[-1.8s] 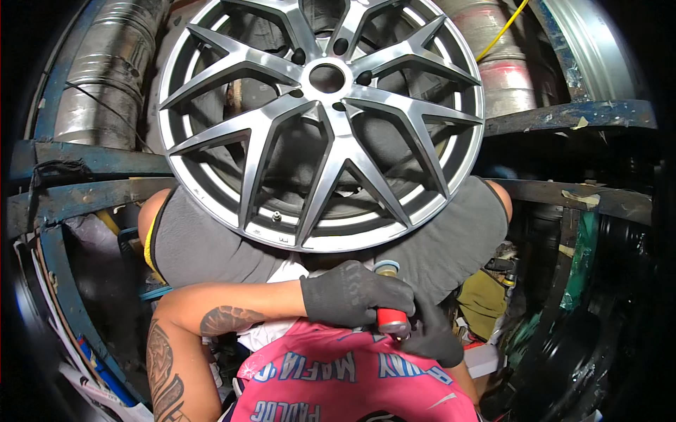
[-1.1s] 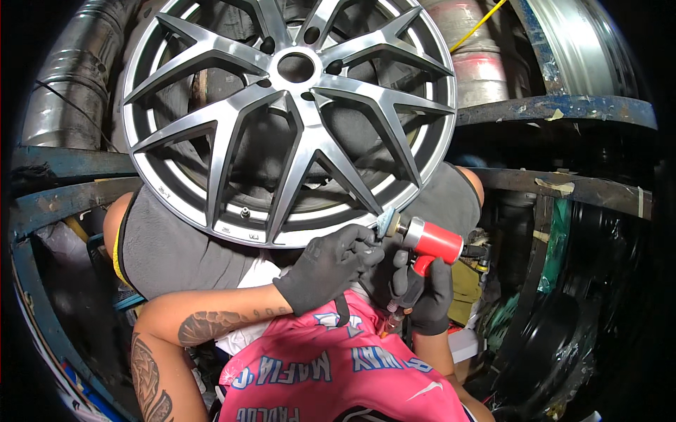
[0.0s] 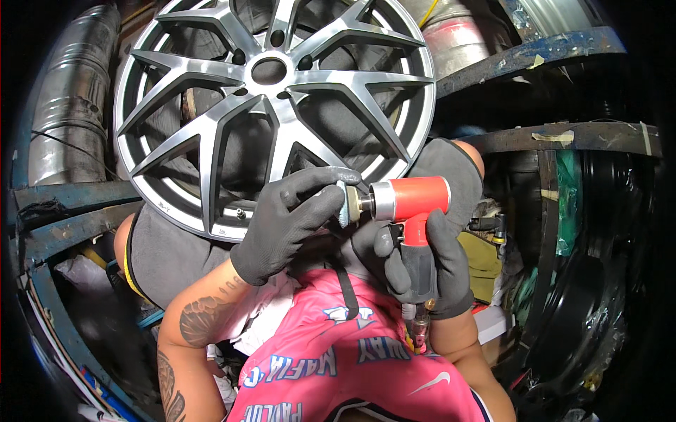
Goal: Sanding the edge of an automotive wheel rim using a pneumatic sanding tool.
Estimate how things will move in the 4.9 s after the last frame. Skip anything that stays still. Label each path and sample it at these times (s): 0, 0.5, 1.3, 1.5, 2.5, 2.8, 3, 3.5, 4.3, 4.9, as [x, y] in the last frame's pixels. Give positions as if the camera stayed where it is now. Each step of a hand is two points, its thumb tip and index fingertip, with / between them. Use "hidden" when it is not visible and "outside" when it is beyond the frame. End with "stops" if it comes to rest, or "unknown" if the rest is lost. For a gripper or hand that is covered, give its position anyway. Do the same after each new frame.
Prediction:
red pneumatic sander: [410, 209] [410, 215] [399, 211] [393, 212] [370, 210] [373, 207] [368, 210] [368, 210] [376, 213] [363, 210]
left hand: [334, 189]/[349, 184] [344, 197]/[358, 191] [385, 266]/[396, 244] [387, 282]/[398, 246] [390, 282]/[383, 265] [392, 277]/[381, 274] [388, 286]/[378, 275] [389, 285]/[375, 285] [387, 296]/[375, 278] [393, 298]/[376, 284]
right hand: [436, 210]/[388, 213] [436, 225]/[385, 227] [397, 231]/[396, 207] [388, 233]/[392, 206] [365, 233]/[371, 190] [370, 230]/[376, 190] [364, 238]/[370, 195] [362, 236]/[369, 192] [369, 238]/[379, 201] [360, 237]/[366, 195]

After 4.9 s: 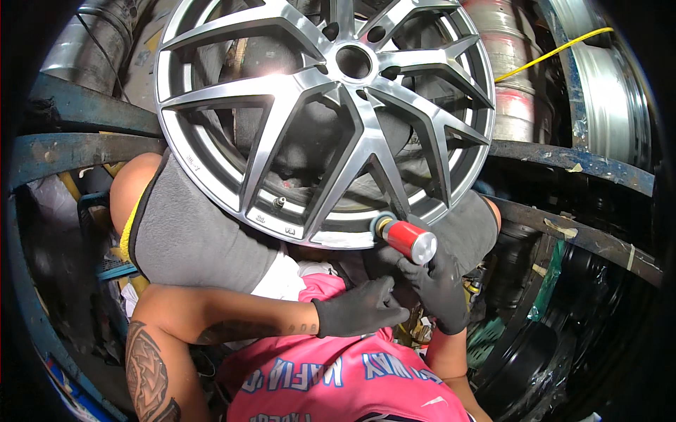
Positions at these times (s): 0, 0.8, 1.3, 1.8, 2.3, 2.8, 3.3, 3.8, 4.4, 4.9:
red pneumatic sander: [407, 239] [398, 242] [399, 243] [393, 246] [379, 229] [386, 242] [377, 234] [379, 248] [368, 248] [364, 235]
left hand: [404, 324]/[387, 307] [408, 309]/[412, 309] [405, 312]/[410, 308] [404, 289]/[412, 301] [401, 263]/[413, 274] [396, 301]/[389, 301] [397, 274]/[398, 283] [404, 289]/[412, 292] [392, 299]/[399, 303] [401, 294]/[406, 294]
right hand: [398, 264]/[411, 226] [390, 268]/[406, 223] [388, 274]/[406, 227] [388, 272]/[406, 225] [379, 258]/[380, 220] [378, 274]/[398, 224] [374, 264]/[383, 222] [370, 282]/[390, 225] [361, 283]/[375, 223] [360, 266]/[362, 220]

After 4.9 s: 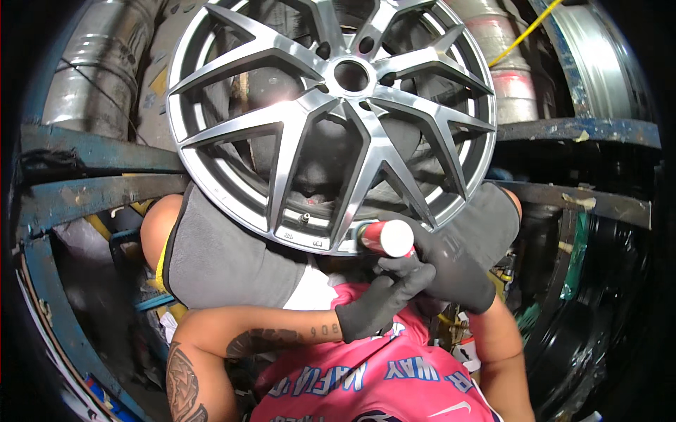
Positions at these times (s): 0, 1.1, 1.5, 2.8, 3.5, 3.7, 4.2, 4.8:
red pneumatic sander: [386, 238] [376, 261] [384, 263] [370, 259] [355, 271] [381, 263] [365, 262] [416, 241]
left hand: [427, 289]/[433, 290] [407, 315]/[423, 305] [390, 322]/[416, 306] [396, 308]/[406, 299] [380, 324]/[393, 316] [391, 318]/[402, 316] [388, 313]/[386, 309] [423, 288]/[428, 280]
right hand: [385, 268]/[381, 225] [383, 294]/[378, 231] [385, 301]/[393, 235] [378, 299]/[375, 235] [368, 300]/[369, 242] [384, 293]/[397, 237] [377, 290]/[382, 240] [361, 269]/[353, 240]

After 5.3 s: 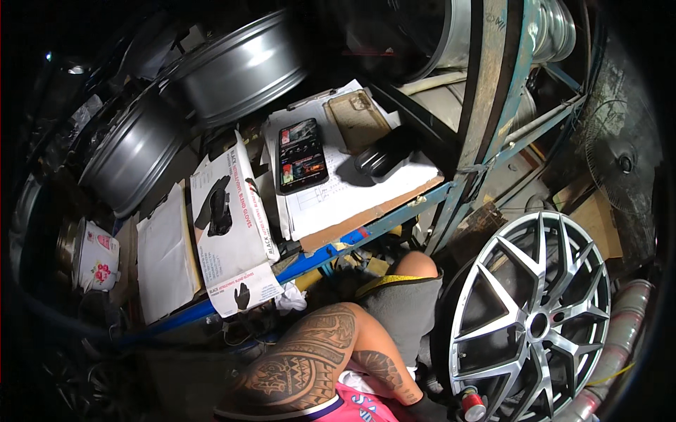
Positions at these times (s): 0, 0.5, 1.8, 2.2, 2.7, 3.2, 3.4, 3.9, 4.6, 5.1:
red pneumatic sander: [472, 405] [471, 407] [460, 413] [461, 413] outside [458, 410] outside [449, 399] [446, 395] [459, 416]
right hand: [441, 358]/[451, 335] [434, 362]/[445, 336] [453, 416]/[482, 405] [450, 416]/[480, 405] outside [446, 420]/[478, 410] outside [441, 412]/[471, 400] [443, 410]/[464, 397] [445, 421]/[479, 414]

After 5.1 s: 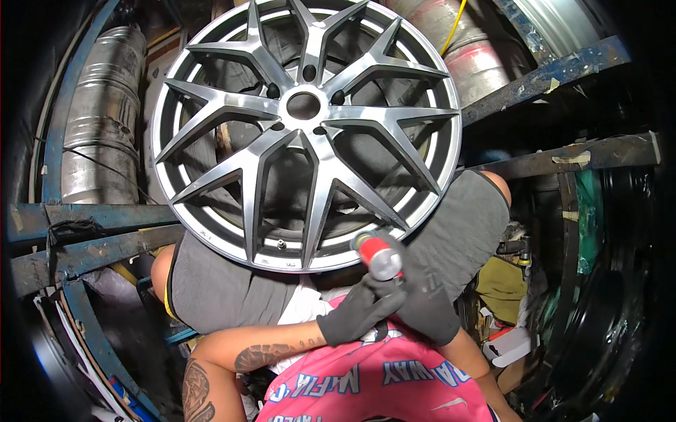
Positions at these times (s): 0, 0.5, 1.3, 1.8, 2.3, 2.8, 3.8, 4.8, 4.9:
red pneumatic sander: [378, 256] [400, 243] [398, 248] [359, 267] [340, 274] [389, 255] [369, 261] [401, 247] [402, 247]
left hand: [396, 306]/[401, 297] [413, 296]/[411, 290] [409, 300]/[414, 293] [380, 318]/[389, 302] [381, 323]/[384, 313] [405, 302]/[405, 296] [389, 305]/[397, 300] [413, 295]/[408, 296] [417, 292]/[410, 294]
right hand: [373, 289]/[384, 237] [388, 273]/[405, 228] [387, 276]/[406, 228] [365, 295]/[367, 244] [352, 299]/[353, 247] [381, 280]/[396, 232] [366, 292]/[370, 241] [394, 277]/[406, 227] [396, 275]/[411, 224]

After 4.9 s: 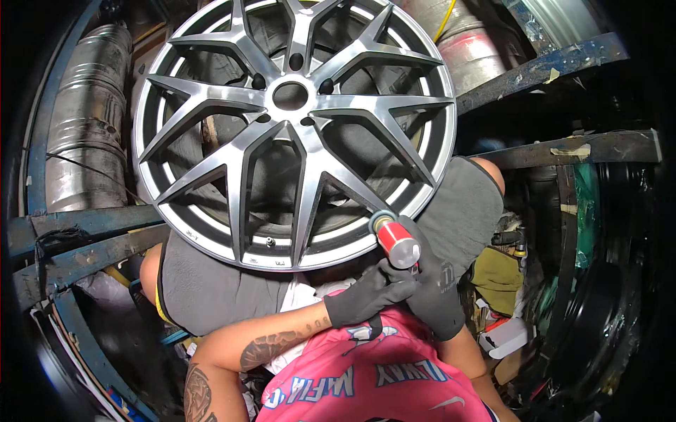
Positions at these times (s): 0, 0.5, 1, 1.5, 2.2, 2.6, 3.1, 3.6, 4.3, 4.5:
red pneumatic sander: [396, 242] [319, 274] [382, 251] [361, 257] [316, 278] [399, 243] [320, 277] [365, 262] [377, 250] [330, 275]
left hand: [412, 288]/[406, 290] [356, 316]/[364, 304] [400, 297]/[395, 302] [385, 303]/[384, 303] [358, 318]/[366, 304] [409, 297]/[411, 292] [343, 309]/[374, 306] [393, 309]/[387, 308] [393, 306]/[400, 296] [373, 322]/[373, 311]
right hand: [391, 270]/[405, 218] [334, 304]/[329, 251] [383, 277]/[395, 223] [366, 293]/[367, 240] [333, 306]/[325, 253] [395, 269]/[409, 221] [345, 305]/[341, 250] [375, 287]/[383, 230] [368, 278]/[382, 224] [347, 302]/[340, 245]

